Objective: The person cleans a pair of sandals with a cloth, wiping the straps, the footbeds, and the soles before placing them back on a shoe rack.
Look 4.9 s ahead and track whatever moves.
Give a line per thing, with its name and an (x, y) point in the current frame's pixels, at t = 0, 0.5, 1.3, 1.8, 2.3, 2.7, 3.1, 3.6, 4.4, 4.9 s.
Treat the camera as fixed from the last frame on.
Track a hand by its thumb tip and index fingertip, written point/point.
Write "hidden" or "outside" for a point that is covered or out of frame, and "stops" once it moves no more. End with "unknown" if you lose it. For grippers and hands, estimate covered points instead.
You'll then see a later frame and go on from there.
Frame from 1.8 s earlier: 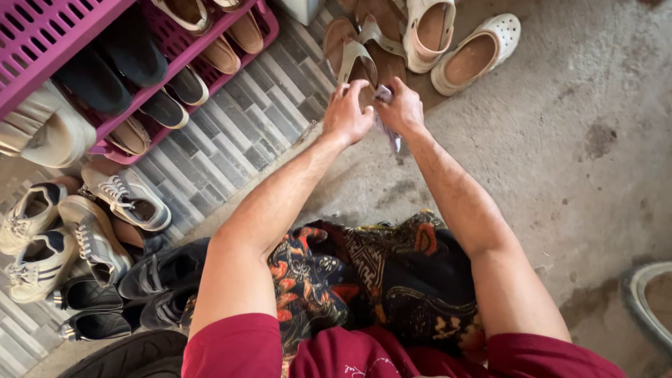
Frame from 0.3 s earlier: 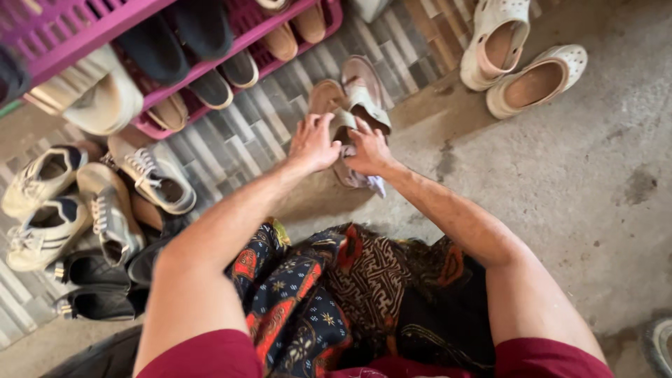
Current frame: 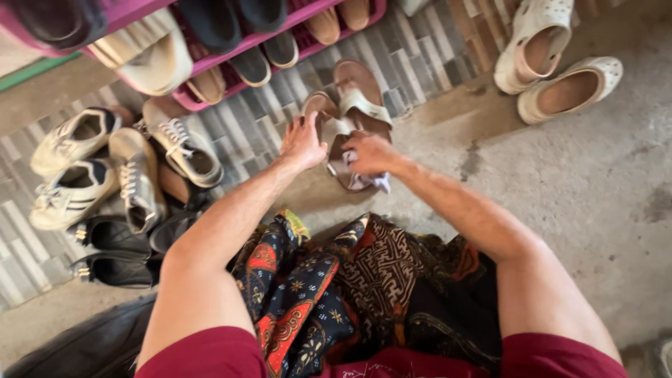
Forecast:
brown thong sandal with beige strap: (334, 139) (312, 124) (299, 132) (301, 146) (304, 109) (305, 110) (280, 108) (294, 111) (288, 105) (300, 119)
brown thong sandal with beige strap: (363, 107) (319, 125) stops
lavender cloth: (368, 175) (361, 105) (324, 89) (328, 110) (324, 120) (344, 122) (315, 157) (311, 140) (318, 167) (331, 96)
left hand: (324, 146)/(313, 110) (319, 142)/(310, 112) (296, 126)/(292, 100) (295, 117)/(295, 99) (306, 102)/(288, 77) (310, 109)/(295, 86) (278, 99)/(264, 77) (295, 107)/(283, 86) (283, 93)/(270, 75) (296, 106)/(293, 74)
right hand: (351, 166)/(342, 145) (366, 78)/(372, 64) (329, 137)/(321, 120) (336, 144)/(330, 127) (317, 154)/(321, 139) (296, 166)/(306, 139) (306, 200)/(311, 171) (293, 187)/(295, 155) (334, 186)/(321, 177) (319, 147)/(335, 90)

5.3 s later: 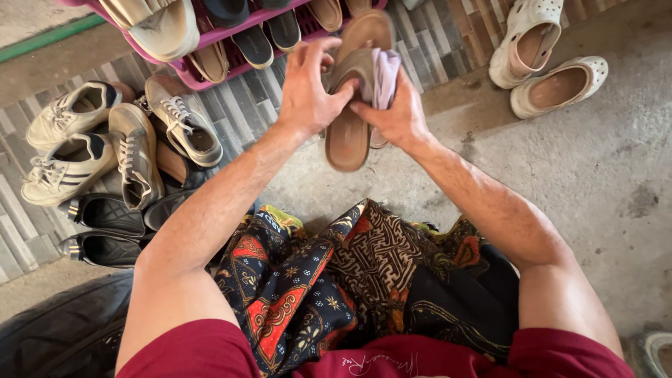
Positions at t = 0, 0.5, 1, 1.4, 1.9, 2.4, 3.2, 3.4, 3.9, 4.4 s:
brown thong sandal with beige strap: (357, 89) (344, 79) (325, 85) (308, 95) (316, 104) (312, 104) (303, 102) (303, 96) (326, 94) (323, 97)
lavender cloth: (384, 77) (371, 91) (362, 103) (363, 94) (357, 103) (356, 125) (354, 128) (357, 114) (358, 94) (368, 92)
left hand: (352, 85)/(335, 46) (348, 71)/(356, 71) (326, 84)/(322, 91) (348, 107)/(321, 108) (352, 135)/(335, 129) (340, 129)/(324, 125) (337, 97)/(320, 106) (336, 89)/(324, 106) (332, 64)/(362, 77) (334, 63)/(353, 73)
right hand: (355, 107)/(377, 58) (348, 121)/(358, 83) (364, 128)/(367, 113) (361, 130)/(366, 107) (357, 137)/(354, 123) (367, 152)/(354, 134) (357, 159)/(356, 136) (368, 145)/(359, 123) (357, 122)/(345, 109) (370, 127)/(359, 105)

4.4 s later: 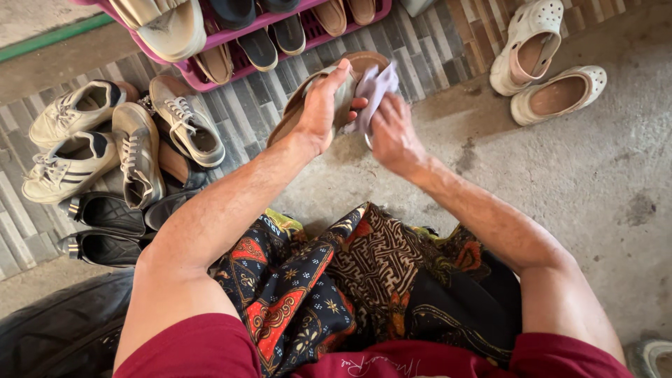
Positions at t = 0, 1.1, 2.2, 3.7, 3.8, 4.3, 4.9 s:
brown thong sandal with beige strap: (330, 97) (336, 107) (332, 99) (348, 73) (357, 72) (349, 111) (317, 107)
lavender cloth: (374, 92) (404, 70) (363, 91) (374, 114) (375, 114) (382, 101) (343, 131)
left hand: (342, 62)/(360, 73) (393, 139)/(384, 106) (337, 88)/(343, 91) (356, 103)/(351, 100) (353, 98)/(351, 89) (347, 116)/(348, 74) (330, 111)/(318, 86)
right hand: (376, 127)/(365, 105) (395, 85)/(411, 67) (374, 110)/(371, 82) (373, 105)/(366, 77) (376, 105)/(368, 75) (385, 94)/(378, 71) (352, 125)/(350, 107)

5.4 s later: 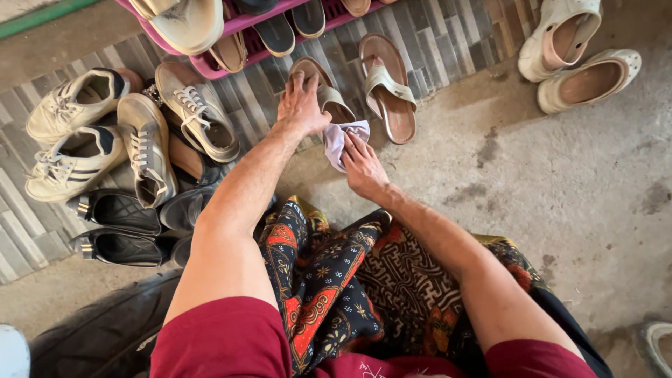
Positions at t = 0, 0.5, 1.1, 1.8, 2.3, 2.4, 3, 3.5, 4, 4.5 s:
brown thong sandal with beige strap: (387, 88) (387, 88) (387, 88) (387, 88) (387, 88) (387, 88) (387, 88) (404, 87) (395, 94) (395, 94)
lavender cloth: (343, 142) (336, 143) (327, 145) (320, 142) (308, 144) (306, 147) (390, 137) (408, 120) (392, 123) (391, 74)
left hand: (326, 115)/(314, 74) (320, 113)/(309, 77) (324, 107)/(311, 74) (320, 106)/(310, 73) (318, 108)/(309, 77) (317, 109)/(309, 77) (346, 106)/(338, 68) (380, 100)/(364, 67) (374, 90)/(383, 61) (391, 89)/(384, 62)
right hand: (350, 167)/(343, 146) (319, 133)/(315, 116) (333, 169)/(333, 150) (330, 163)/(325, 150) (319, 148)/(312, 132) (318, 154)/(312, 141) (411, 143)/(387, 128) (419, 133)/(417, 103) (400, 156)/(386, 129) (378, 113)/(373, 103)

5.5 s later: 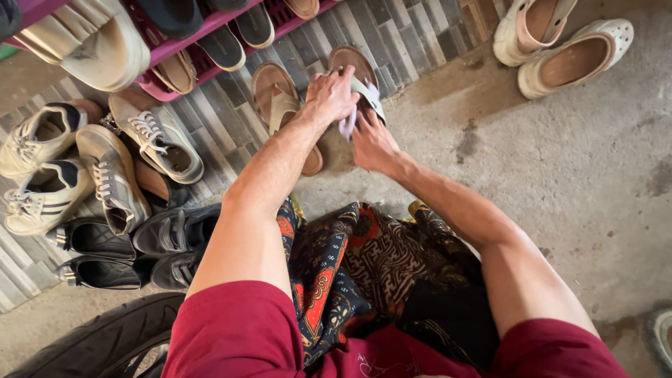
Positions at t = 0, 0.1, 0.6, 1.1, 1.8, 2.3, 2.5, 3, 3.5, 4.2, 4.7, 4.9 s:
brown thong sandal with beige strap: (360, 94) (360, 94) (360, 94) (360, 94) (360, 94) (353, 102) (362, 96) (381, 51) (383, 57) (397, 55) (399, 68) (387, 66)
lavender cloth: (348, 123) (353, 136) (348, 125) (362, 148) (371, 163) (392, 111) (383, 114) (399, 86) (416, 37) (399, 65) (441, 35) (419, 62)
left hand: (355, 96)/(349, 72) (356, 96)/(349, 72) (356, 98)/(350, 74) (356, 97)/(350, 75) (355, 97)/(352, 69) (367, 105)/(347, 94) (368, 89)/(353, 88) (375, 59)/(385, 57) (381, 24)/(425, 23) (372, 34)/(419, 39) (401, 61)/(395, 31) (397, 66)/(396, 44)
right hand: (358, 146)/(351, 123) (367, 161)/(358, 140) (354, 146)/(355, 120) (371, 177)/(364, 153) (396, 172)/(373, 170) (394, 123)/(394, 107) (383, 134)/(384, 117) (386, 127)/(384, 115) (402, 71)/(396, 65) (388, 111)/(388, 77) (432, 58)/(436, 37) (411, 102)/(411, 77)

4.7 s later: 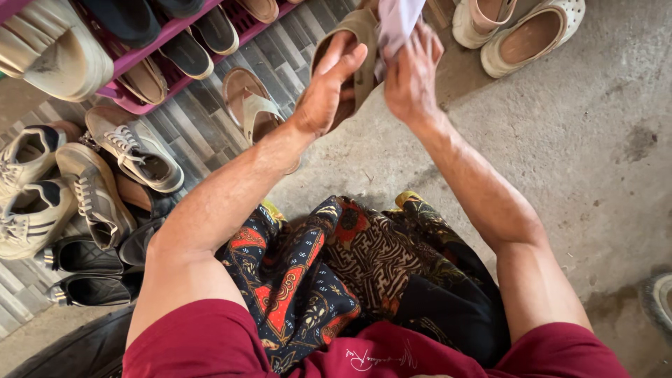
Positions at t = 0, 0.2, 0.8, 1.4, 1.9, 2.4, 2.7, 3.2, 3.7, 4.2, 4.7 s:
brown thong sandal with beige strap: (357, 58) (346, 58) (343, 63) (341, 66) (339, 68) (328, 78) (326, 76) (313, 48) (306, 52) (327, 46) (338, 62)
lavender cloth: (398, 23) (381, 51) (374, 76) (371, 87) (371, 87) (388, 66) (386, 81) (382, 91) (372, 93) (368, 98) (380, 63)
left hand: (358, 50)/(352, 24) (357, 57)/(354, 36) (346, 44)/(354, 43) (351, 50)/(356, 45) (349, 51)/(351, 43) (362, 70)/(362, 62) (368, 78)/(359, 67) (368, 71)/(345, 59) (353, 60)/(338, 57) (368, 72)/(343, 76) (380, 84)/(352, 87)
right hand: (393, 46)/(393, 25) (379, 92)/(374, 67) (367, 101)/(363, 88) (367, 119)/(357, 96) (363, 114)/(358, 97) (386, 86)/(389, 50) (394, 93)/(386, 71) (382, 108)/(377, 86) (377, 113)/(376, 91) (375, 114)/(373, 99) (372, 93)/(367, 81)

